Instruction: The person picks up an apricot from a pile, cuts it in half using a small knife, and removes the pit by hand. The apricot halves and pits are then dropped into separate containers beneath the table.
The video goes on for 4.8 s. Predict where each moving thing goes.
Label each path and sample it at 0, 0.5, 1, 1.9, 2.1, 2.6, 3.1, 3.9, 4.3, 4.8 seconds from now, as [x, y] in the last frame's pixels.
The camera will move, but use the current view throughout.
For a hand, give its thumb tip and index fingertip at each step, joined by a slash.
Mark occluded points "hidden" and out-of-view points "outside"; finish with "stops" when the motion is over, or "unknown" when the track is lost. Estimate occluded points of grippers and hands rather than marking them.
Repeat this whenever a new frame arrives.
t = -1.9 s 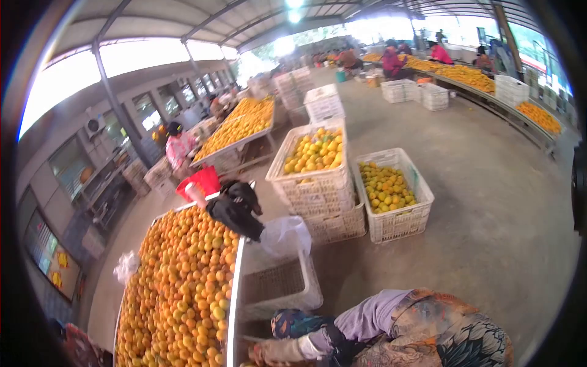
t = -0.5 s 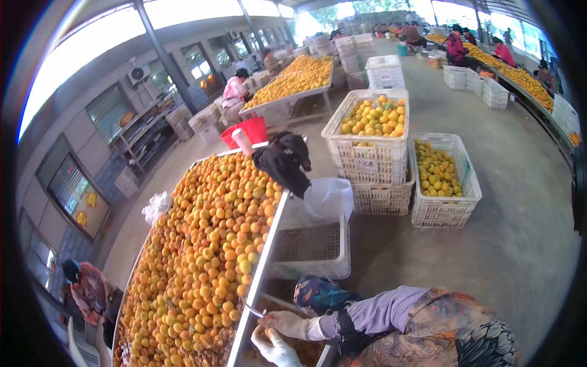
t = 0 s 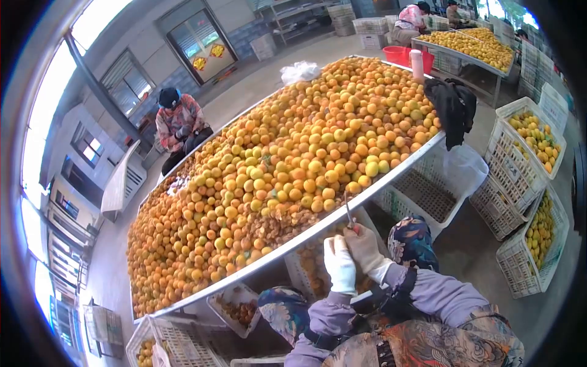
small red-handled knife: [350, 220] [332, 228] [346, 219] [343, 236] [356, 223] [362, 231] [356, 232] [373, 209] [372, 216] [375, 205]
halved apricot: hidden [321, 259] [329, 271] [357, 288] [358, 287] [346, 274] [345, 269] [350, 261] [346, 261] [337, 257]
left hand: [337, 237]/[341, 239] [303, 253]/[328, 249] [309, 262]/[338, 262] [349, 268]/[365, 284] [348, 262]/[367, 278] [332, 264]/[353, 268] [334, 264]/[349, 263] [334, 251]/[355, 252] [352, 259]/[353, 254] [334, 251]/[343, 249]
right hand: [345, 229]/[344, 234] [331, 235]/[334, 235] [336, 223]/[334, 241] [339, 248]/[356, 260] [355, 227]/[365, 248] [346, 237]/[353, 255] [341, 241]/[344, 252] [363, 206]/[371, 230] [361, 214]/[369, 229] [367, 201]/[373, 220]

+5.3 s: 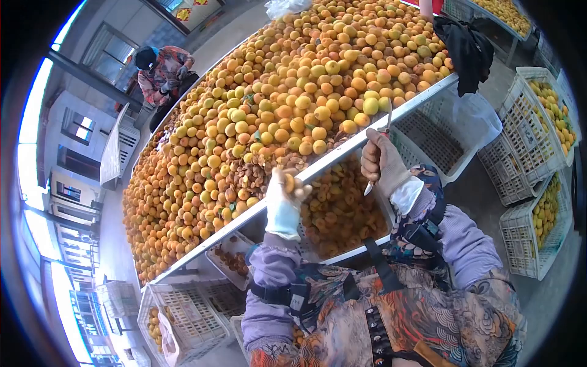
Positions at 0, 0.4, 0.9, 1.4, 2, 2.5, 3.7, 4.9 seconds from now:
small red-handled knife: [382, 133] [386, 133] [374, 137] [376, 137] [367, 140] [333, 184] [337, 226] [339, 227]
halved apricot: [289, 183] [251, 156] hidden hidden hidden hidden hidden hidden
yellow-orange apricot: hidden hidden hidden [324, 110] [302, 136] [301, 203] [311, 218] [320, 209]
left hand: [275, 170]/[293, 173] [262, 150]/[257, 153] [303, 185]/[297, 179] [330, 121]/[319, 100] [306, 142]/[300, 129] [292, 209]/[296, 191] [296, 227]/[308, 199] [315, 213]/[318, 196]
right hand: [371, 130]/[381, 152] [376, 129]/[383, 147] [363, 139]/[365, 156] [369, 137]/[365, 152] [360, 146]/[361, 153] [336, 186]/[335, 195] [340, 228]/[340, 246] [338, 218]/[336, 238]

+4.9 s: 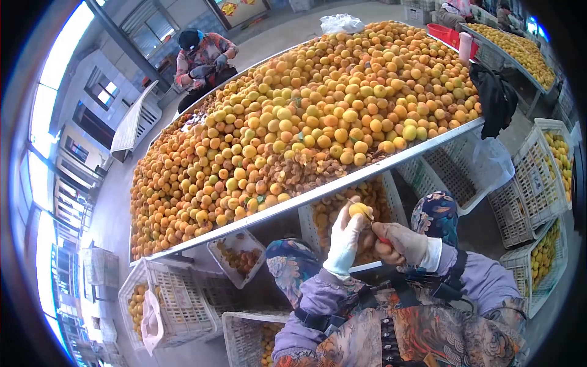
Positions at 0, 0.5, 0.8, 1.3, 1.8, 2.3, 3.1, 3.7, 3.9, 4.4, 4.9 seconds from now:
small red-handled knife: [377, 229] [377, 232] [371, 229] [371, 225] [366, 224] [367, 224] [367, 224] [409, 170] [407, 184] [383, 212] [412, 180]
yellow-orange apricot: [360, 212] [357, 207] [361, 214] [362, 214] [361, 213] [360, 211] [343, 217] [371, 229] [379, 232] [379, 228] [379, 225]
left hand: [357, 214]/[359, 200] [359, 210]/[362, 202] [356, 213]/[368, 212] [356, 208]/[369, 216] [353, 208]/[369, 214] [356, 211]/[362, 209] [329, 213]/[348, 209] [357, 217]/[381, 218] [364, 217]/[386, 225] [366, 232]/[374, 229] [371, 217]/[381, 227]
right hand: [378, 221]/[372, 241] [377, 221]/[372, 241] [373, 227]/[371, 245] [371, 226]/[373, 245] [371, 223]/[364, 243] [370, 228]/[367, 242] [370, 220]/[364, 238] [397, 177]/[390, 190] [391, 189]/[387, 200] [371, 223]/[374, 222] [403, 175]/[398, 189]

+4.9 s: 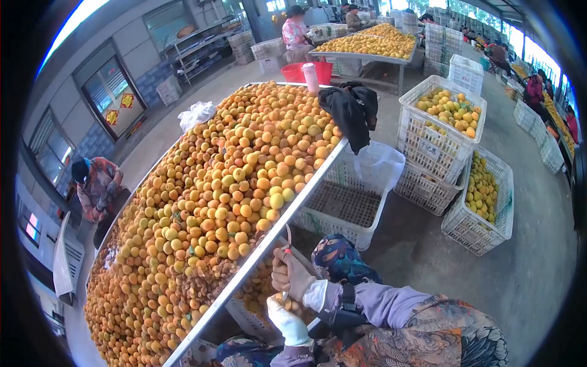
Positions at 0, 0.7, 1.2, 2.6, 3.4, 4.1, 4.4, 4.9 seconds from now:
small red-handled knife: [287, 250] [283, 219] [293, 210] [282, 222] [263, 287] [261, 303] [262, 299] [264, 303]
yellow-orange apricot: [281, 300] [234, 283] [190, 260] hidden hidden hidden hidden hidden
yellow-orange apricot: hidden hidden hidden [207, 223] [239, 284] [242, 295] [247, 292] [248, 294]
left hand: [269, 299]/[284, 301] [224, 278]/[234, 274] [194, 252]/[200, 259] [227, 238]/[217, 227] [240, 295]/[233, 277] [245, 303]/[238, 285] [248, 300]/[244, 284] [241, 299]/[254, 287]
right hand: [277, 251]/[278, 264] [272, 219]/[274, 232] [285, 210]/[286, 224] [277, 226]/[278, 233] [268, 281]/[271, 301] [265, 299]/[271, 319] [266, 296]/[271, 314] [268, 304]/[271, 315]

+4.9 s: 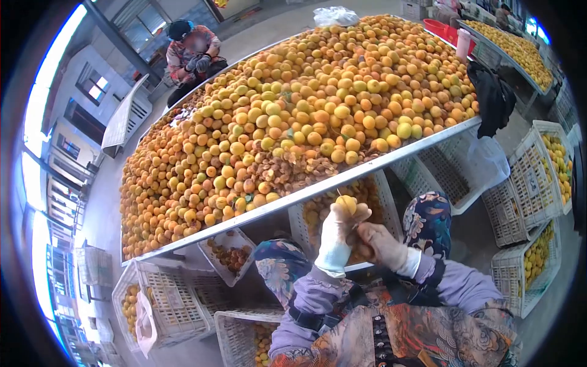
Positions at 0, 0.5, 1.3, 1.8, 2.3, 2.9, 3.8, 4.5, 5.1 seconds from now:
yellow-orange apricot: [346, 205] [354, 205] [358, 205] [360, 206] [357, 206] [354, 214] [351, 209] [350, 210] [358, 212]
left hand: [337, 206]/[354, 201] [344, 204]/[360, 205] [352, 201]/[361, 199] [350, 199]/[363, 201] [341, 201]/[363, 201] [340, 207]/[356, 209] [343, 204]/[354, 207] [339, 206]/[354, 206] [348, 208]/[363, 208]
right hand: [360, 225]/[353, 239] [367, 224]/[361, 240] [369, 222]/[362, 238] [369, 220]/[365, 236] [369, 218]/[363, 239] [362, 230]/[354, 239] [362, 221]/[354, 233] [365, 219]/[364, 238] [369, 222]/[364, 239]

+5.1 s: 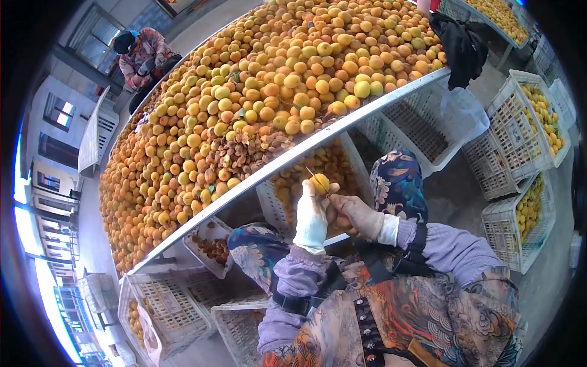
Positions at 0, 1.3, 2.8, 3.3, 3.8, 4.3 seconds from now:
small red-handled knife: [327, 195] [331, 163] [356, 144] [355, 152] [347, 158] [332, 184]
yellow-orange apricot: [319, 183] [294, 200] [351, 218] [349, 222] [351, 224] [322, 212]
left hand: [307, 181]/[325, 179] [277, 197]/[298, 187] [333, 195]/[366, 218] [329, 201]/[360, 222] [333, 203]/[358, 215] [299, 195]/[331, 207]
right hand: [333, 193]/[330, 213] [336, 163]/[327, 186] [356, 147]/[355, 174] [350, 154]/[349, 174] [337, 161]/[341, 183] [321, 198]/[316, 190]

